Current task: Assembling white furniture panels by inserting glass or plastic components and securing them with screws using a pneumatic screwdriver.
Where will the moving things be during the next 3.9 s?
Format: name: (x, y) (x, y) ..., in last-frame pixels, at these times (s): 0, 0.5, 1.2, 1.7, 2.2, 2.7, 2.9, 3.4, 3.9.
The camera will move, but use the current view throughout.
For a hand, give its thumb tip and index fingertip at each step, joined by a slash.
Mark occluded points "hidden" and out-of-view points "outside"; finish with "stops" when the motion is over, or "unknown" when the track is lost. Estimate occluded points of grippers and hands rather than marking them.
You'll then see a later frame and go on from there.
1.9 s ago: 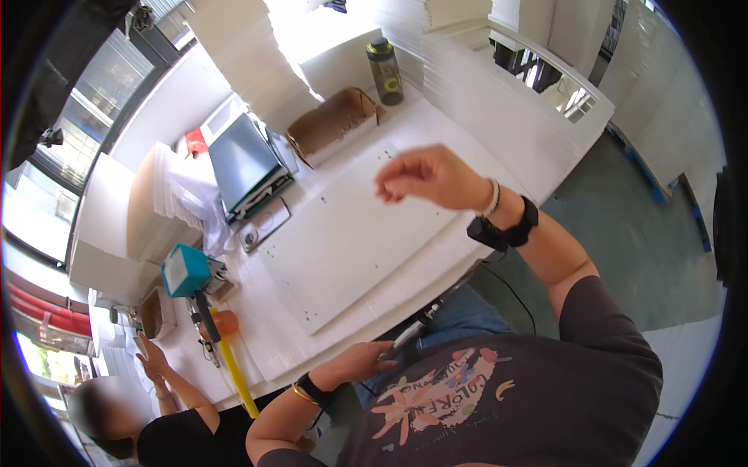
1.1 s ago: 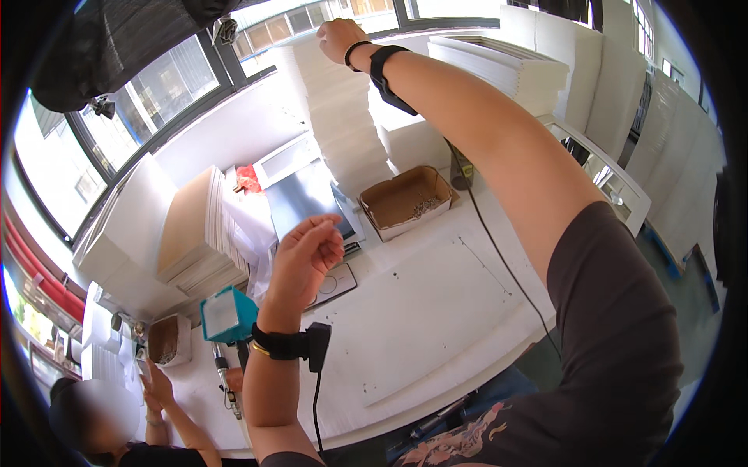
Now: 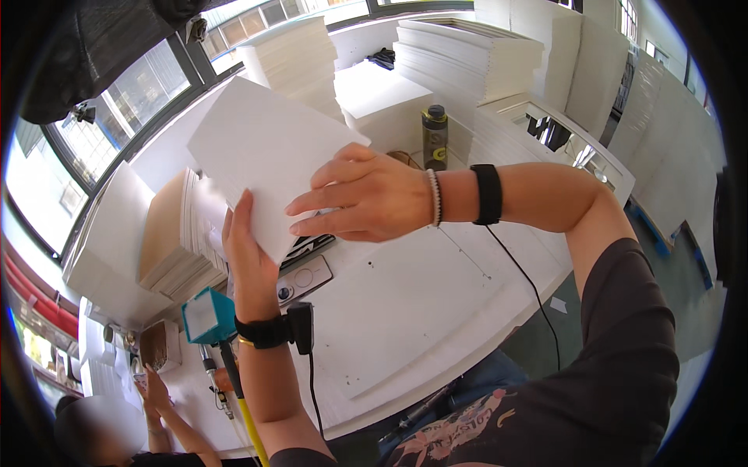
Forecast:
small white foam sheet: (271, 158) (313, 221) (340, 238) (398, 242) (562, 196) (572, 162) (579, 164) (580, 151) (573, 159)
large white foam sheet: (376, 88) (374, 89) (373, 82) (411, 23) (574, 48) (621, 114) (626, 126) (635, 132) (579, 134)
left hand: (237, 197)/(251, 183) (282, 258)/(284, 248) (308, 277)/(311, 267) (352, 274)/(361, 262) (532, 208)/(533, 213) (566, 172)/(562, 187) (570, 187)/(557, 193) (585, 187)/(574, 170) (575, 168)/(560, 162)
right hand: (332, 198)/(314, 201) (384, 111)/(377, 102) (388, 88)/(382, 84) (460, 8)/(461, 1) unknown

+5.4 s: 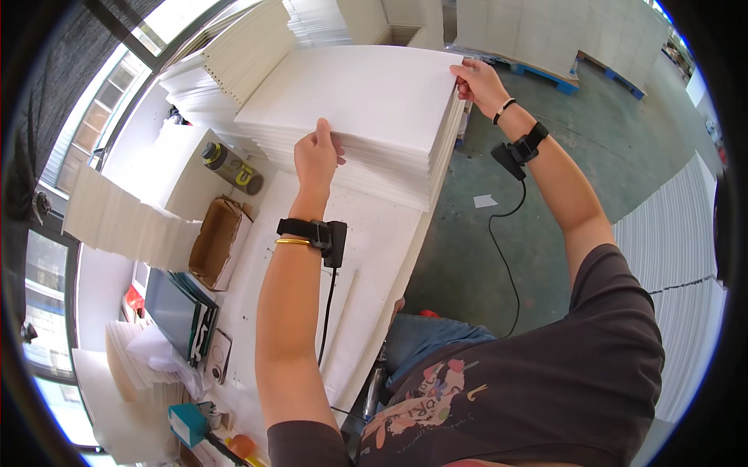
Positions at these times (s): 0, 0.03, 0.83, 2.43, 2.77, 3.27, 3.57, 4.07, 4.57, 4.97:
large white foam sheet: (356, 93) (356, 94) (377, 70) (377, 70) (377, 70) (377, 70) (377, 70) hidden hidden hidden
white door panel with mirror: (337, 301) (337, 301) (292, 327) (254, 273) (329, 96) (368, 59) (359, 74) (346, 74) (351, 81) (351, 84)
left hand: (323, 120)/(337, 148) (323, 120)/(337, 149) (266, 400)/(251, 411) (156, 420)/(138, 405) (187, 197)/(191, 190) (314, 119)/(294, 137) (320, 123)/(308, 127) (321, 122)/(300, 126) (317, 125)/(290, 129) (313, 127)/(302, 125)
right hand: (451, 67)/(451, 70) (451, 66)/(451, 70) (301, 259)/(301, 241) (413, 153)/(389, 127) (520, 91)/(505, 84) (478, 63)/(473, 63) (454, 66)/(451, 67) (433, 71)/(432, 72) (424, 80)/(421, 91) (426, 91)/(438, 114)

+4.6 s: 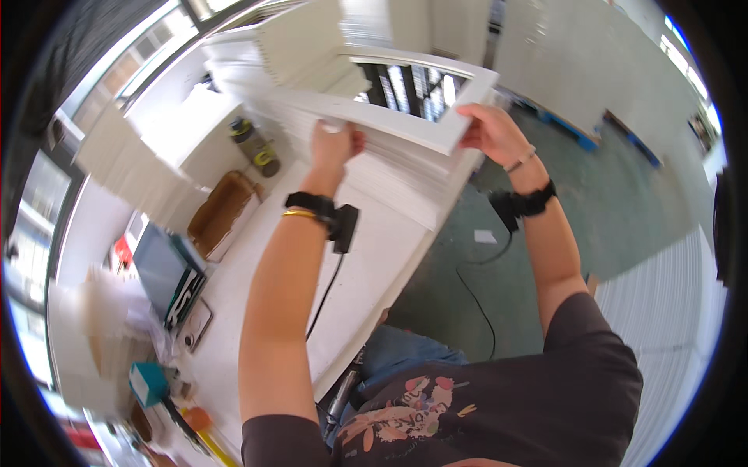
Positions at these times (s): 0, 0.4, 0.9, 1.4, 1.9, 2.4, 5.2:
white door panel with mirror: (392, 91) (390, 93) (388, 94) (391, 95) (385, 95) (370, 95) (370, 95)
left hand: (351, 123)/(323, 121) (347, 124)/(336, 120) (345, 124)/(338, 121) (338, 130)/(320, 132) (283, 215)/(288, 215) (275, 271)/(283, 268) (244, 283)/(253, 287)
right hand: (461, 106)/(455, 116) (461, 117)/(466, 140) (462, 117)/(463, 140) (460, 122)/(470, 146) (437, 169)/(460, 178) (441, 165)/(459, 174) (227, 128)/(225, 113)

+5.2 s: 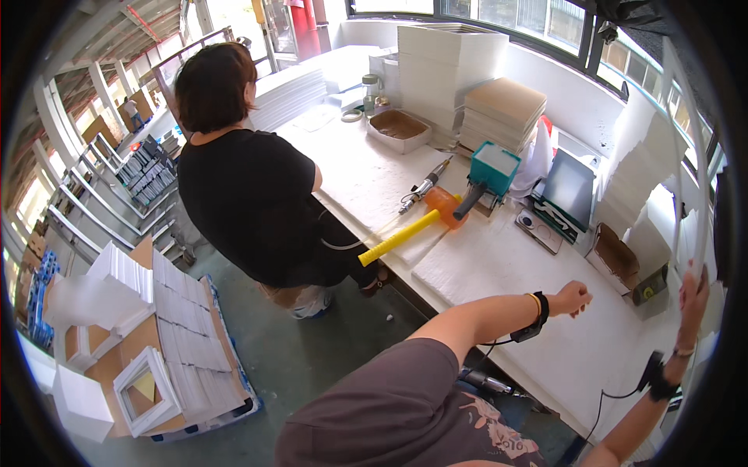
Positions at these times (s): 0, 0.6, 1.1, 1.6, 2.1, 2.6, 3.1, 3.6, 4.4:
empty white door frame: (687, 163) (552, 309) (554, 318) (548, 318) stops
dark-backed mirror pane: (569, 187) (569, 187) (569, 187) (569, 187) (580, 195) (578, 197) (580, 196) (587, 193) (588, 276)
left hand: (590, 296)/(584, 303) (500, 225)/(512, 247) (510, 278)/(504, 258) (553, 211)/(553, 210) (550, 199)/(549, 195) (546, 188)/(542, 189) (552, 187)/(540, 189) (551, 178)/(540, 177) (541, 246)/(524, 237)
right hand: (693, 293)/(696, 284) (568, 400)/(580, 383) (564, 385)/(578, 372) (594, 268)/(590, 277) (586, 223)/(585, 241) (590, 228)/(586, 241) (595, 230)/(593, 241) (596, 216)/(590, 229) (534, 313)/(514, 326)

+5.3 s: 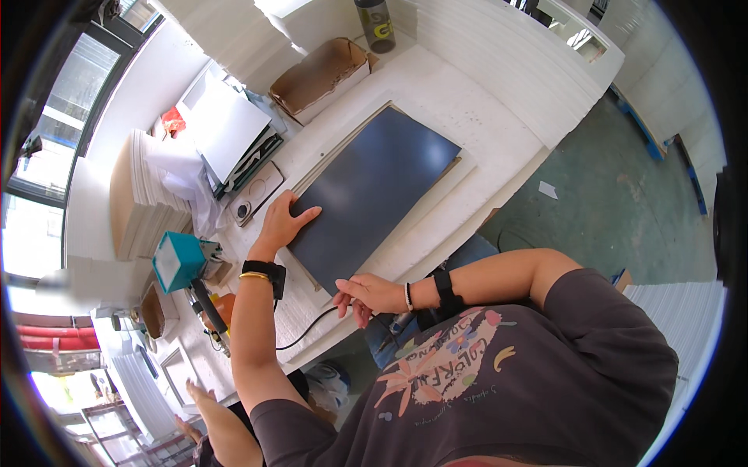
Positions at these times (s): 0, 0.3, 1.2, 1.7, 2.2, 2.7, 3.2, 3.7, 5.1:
empty white door frame: (374, 198) (374, 198) (374, 198) (351, 208) (352, 198) stops
dark-backed mirror pane: (372, 193) (360, 194) (348, 205) (330, 226) (313, 248) stops
teal glue roller applicator: (179, 262) (179, 262) (179, 262) (179, 262) (179, 262) (186, 246) (190, 236) (178, 252) (268, 207)
left hand: (317, 210)/(295, 207) (300, 206)/(279, 195) (279, 340)/(266, 329) (305, 268)/(276, 256) (249, 246)/(221, 258) (225, 262)/(217, 269) (233, 259)/(232, 262) (229, 260)/(226, 260) (317, 256)/(283, 250)
right hand: (340, 281)/(339, 305) (326, 276)/(325, 299) (323, 272)/(326, 290) (423, 151)/(418, 124) (279, 246)/(267, 223) (212, 284)/(220, 281) (202, 273)/(215, 275) (195, 293)/(204, 295) (309, 191)/(302, 184)

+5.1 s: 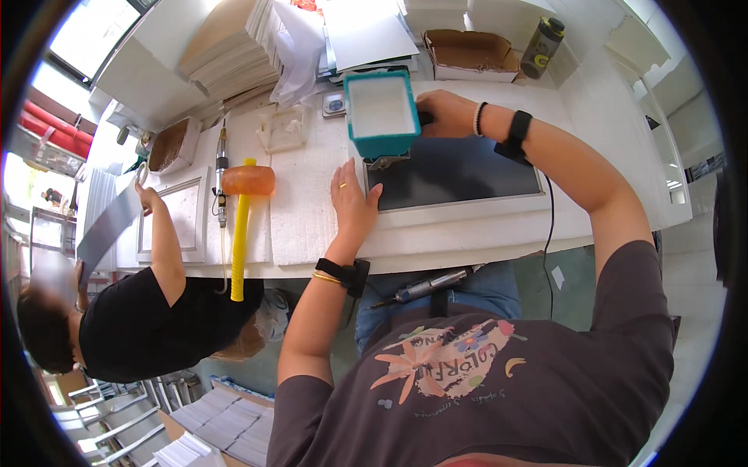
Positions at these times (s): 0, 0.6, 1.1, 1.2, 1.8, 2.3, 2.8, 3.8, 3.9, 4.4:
teal glue roller applicator: (381, 113) (519, 104) (434, 123) (400, 132) (523, 130) (511, 138) (390, 107) (248, 86) (251, 87) (247, 97)
left hand: (376, 188)/(352, 161) (369, 188)/(345, 160) (368, 180)/(354, 160) (359, 182)/(347, 163) (361, 182)/(354, 163) (350, 184)/(345, 164) (348, 184)/(343, 168) (239, 149)/(255, 156) (243, 150)/(258, 158) (240, 158)/(254, 161)
right hand: (421, 127)/(416, 118) (538, 119)/(531, 111) (461, 144)/(448, 137) (430, 150)/(418, 144) (549, 147)/(543, 133) (535, 155)/(531, 144) (436, 151)/(436, 147) (240, 133)/(261, 124) (242, 134)/(263, 125) (241, 156)/(247, 150)

